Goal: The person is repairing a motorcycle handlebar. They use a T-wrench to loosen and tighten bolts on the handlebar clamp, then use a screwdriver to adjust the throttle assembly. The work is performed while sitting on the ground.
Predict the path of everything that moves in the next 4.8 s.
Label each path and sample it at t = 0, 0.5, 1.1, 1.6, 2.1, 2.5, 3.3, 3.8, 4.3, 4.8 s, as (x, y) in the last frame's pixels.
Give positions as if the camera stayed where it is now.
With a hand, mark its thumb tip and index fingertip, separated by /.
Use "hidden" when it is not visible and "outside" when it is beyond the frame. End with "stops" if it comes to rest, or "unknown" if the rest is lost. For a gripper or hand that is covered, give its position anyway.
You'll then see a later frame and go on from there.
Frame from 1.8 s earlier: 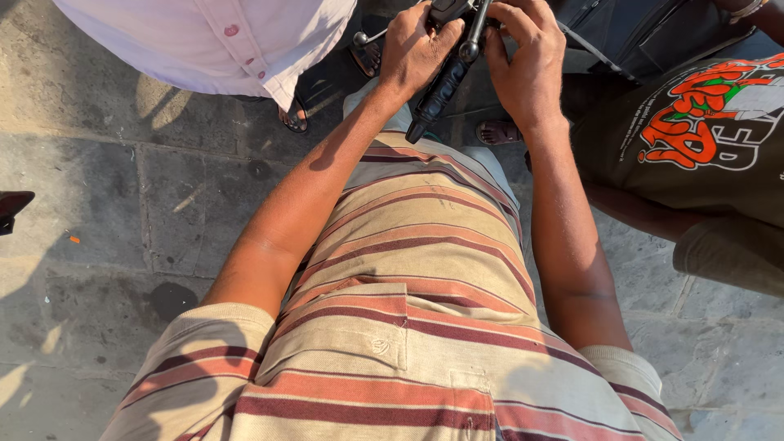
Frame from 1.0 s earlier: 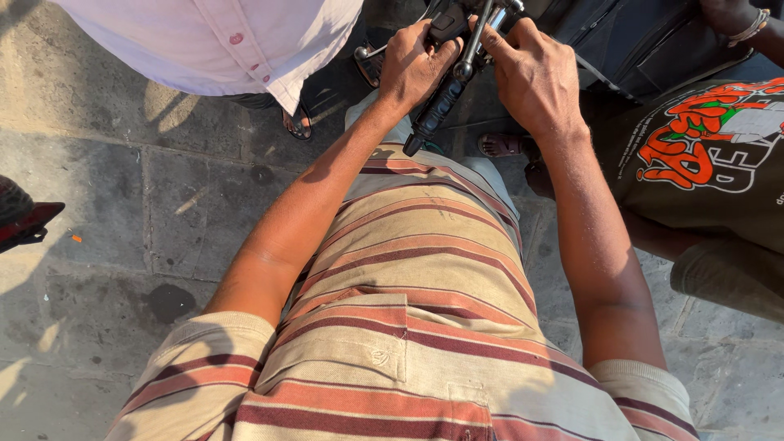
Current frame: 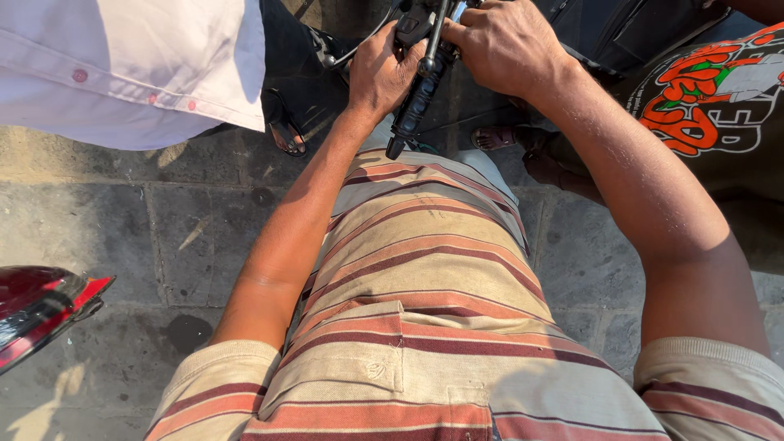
black handlebar switch housing: (419, 25) (419, 33) (417, 51) (421, 50) (426, 53) (431, 62) (429, 73) (432, 72) (434, 79) (437, 83)
left hand: (426, 44)/(413, 41) (428, 50)/(417, 51) (446, 56)/(421, 66) (447, 62)/(424, 64) (442, 65)/(427, 62) (449, 76)/(431, 67) (447, 89)/(437, 69) (451, 92)/(436, 67) (452, 100)/(439, 74) (455, 103)/(445, 76)
right hand: (462, 37)/(446, 29) (464, 53)/(456, 28) (462, 67)/(465, 59) (465, 67)/(469, 63) (460, 62)/(472, 66) (463, 65)/(478, 60) (458, 72)/(463, 63) (458, 71)/(465, 62) (469, 72)/(476, 70) (465, 83)/(481, 69)

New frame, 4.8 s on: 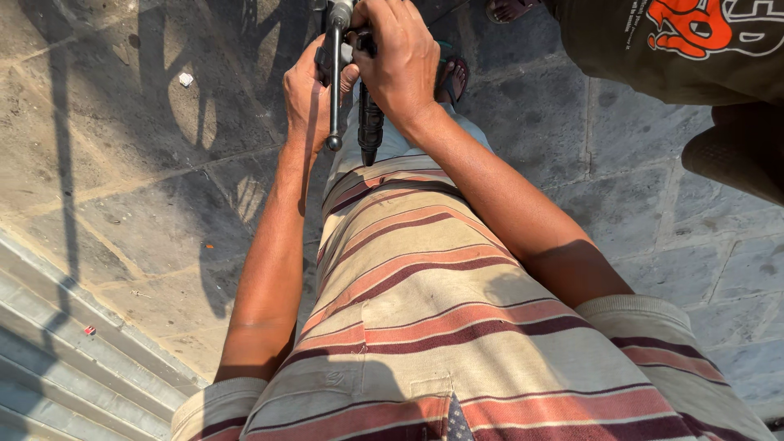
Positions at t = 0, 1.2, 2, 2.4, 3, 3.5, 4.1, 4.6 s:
black handlebar switch housing: (333, 58) (345, 63) (362, 71) (367, 69) (367, 72) (377, 65) (376, 61) (354, 75)
left hand: (362, 72)/(345, 37) (366, 69)/(342, 53) (377, 74)/(354, 57) (382, 74)/(350, 50) (385, 74)/(361, 63) (398, 71)/(359, 59) (396, 66)/(363, 55) (378, 90)/(336, 67)
right hand: (361, 43)/(367, 23) (388, 57)/(385, 43) (401, 56)/(389, 27) (404, 51)/(390, 24) (388, 57)/(388, 27) (400, 41)/(374, 29) (403, 38)/(377, 22) (389, 55)/(368, 36)

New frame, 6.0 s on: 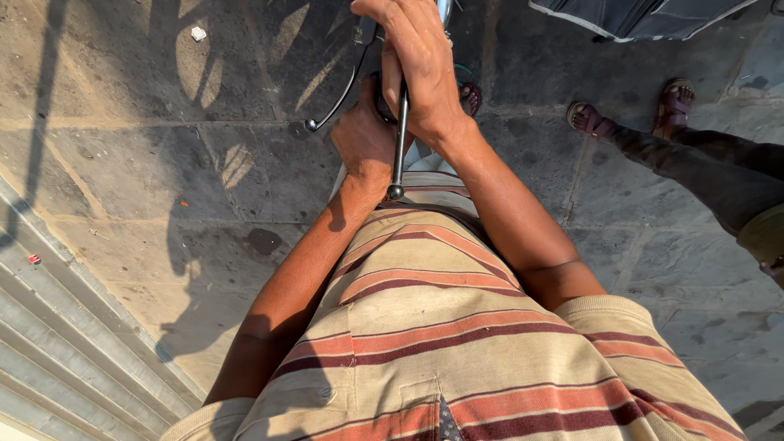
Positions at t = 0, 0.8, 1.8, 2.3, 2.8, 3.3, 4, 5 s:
black handlebar switch housing: (386, 100) (388, 99) (411, 92) (419, 89) (432, 85) (442, 87) (451, 93) (442, 83)
left hand: (425, 103)/(377, 82) (432, 96)/(377, 70) (438, 99)/(393, 67) (446, 99)/(400, 67) (466, 88)/(416, 54) (474, 88)/(429, 71) (481, 97)/(446, 77) (482, 79)/(442, 60)
right hand: (378, 39)/(363, 8) (342, 24)/(327, 12) (441, 94)/(445, 58) (459, 54)/(432, 31) (476, 57)/(450, 41) (489, 62)/(465, 37) (497, 85)/(462, 43) (488, 63)/(456, 52)

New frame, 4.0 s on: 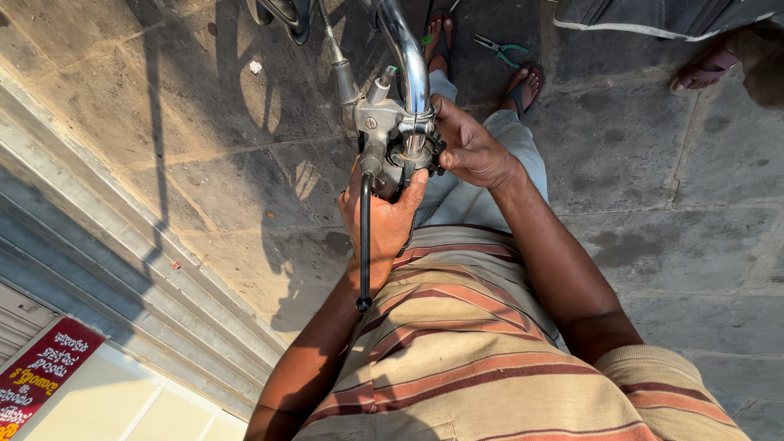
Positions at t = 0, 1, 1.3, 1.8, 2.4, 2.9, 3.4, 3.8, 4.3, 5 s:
black handlebar switch housing: (399, 169) (398, 156) (399, 152) (404, 159) (412, 162) (414, 163) (434, 160) (438, 159) (486, 149) (478, 158)
left hand: (425, 173)/(392, 154) (429, 154)/(393, 136) (430, 150)/(395, 132) (430, 171)/(406, 162) (423, 181)/(411, 178) (436, 176)/(408, 160) (451, 177)/(421, 162) (435, 185)/(428, 138) (449, 158)/(478, 150) (480, 189)/(498, 159)
right hand: (445, 160)/(419, 116) (446, 133)/(424, 121) (445, 126)/(420, 98) (442, 125)/(416, 108) (446, 145)/(426, 108) (447, 138)/(433, 101) (472, 154)/(464, 110) (474, 158)/(474, 111) (469, 181)/(501, 124) (455, 203)/(498, 134)

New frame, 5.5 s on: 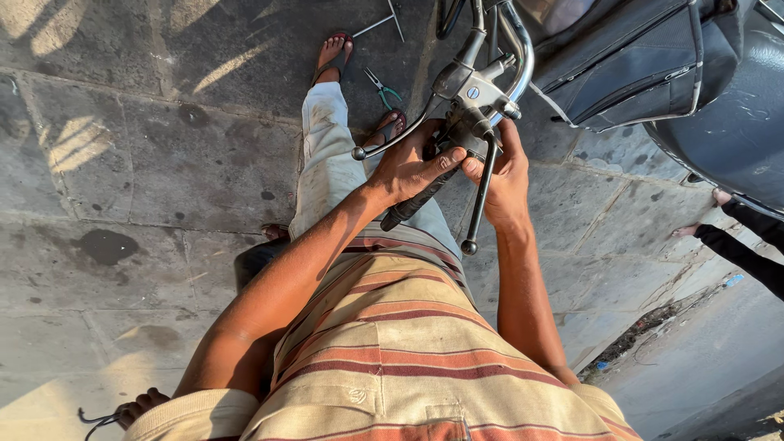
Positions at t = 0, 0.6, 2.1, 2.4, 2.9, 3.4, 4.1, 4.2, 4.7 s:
black handlebar switch housing: (464, 132) (510, 133) (476, 129) (474, 134) (462, 158) (460, 161) (440, 99) (435, 77) (432, 43)
left hand: (462, 159)/(452, 137) (443, 159)/(439, 133) (440, 163)/(425, 134) (447, 167)/(430, 133) (458, 191)/(445, 141) (455, 197)/(443, 162) (426, 121)/(426, 89) (404, 87)/(403, 61) (347, 66)/(335, 41)
right hand: (462, 165)/(485, 108) (462, 150)/(462, 156) (468, 154)/(470, 139) (482, 153)/(479, 138) (492, 172)/(495, 154) (518, 168)/(531, 143) (517, 100)/(526, 92) (520, 75)/(526, 67) (434, 41)/(413, 38)

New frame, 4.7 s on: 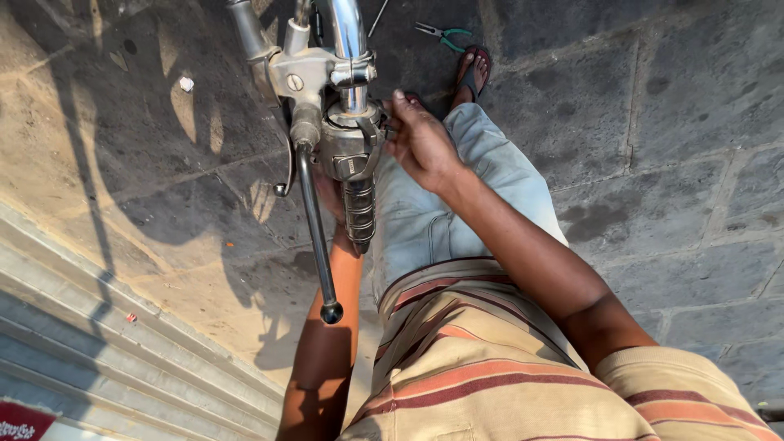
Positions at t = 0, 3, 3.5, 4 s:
black handlebar switch housing: (350, 147) outside stops
left hand: (327, 166)/(316, 142) outside outside outside
right hand: (399, 97)/(376, 106) (432, 64)/(435, 66) unknown

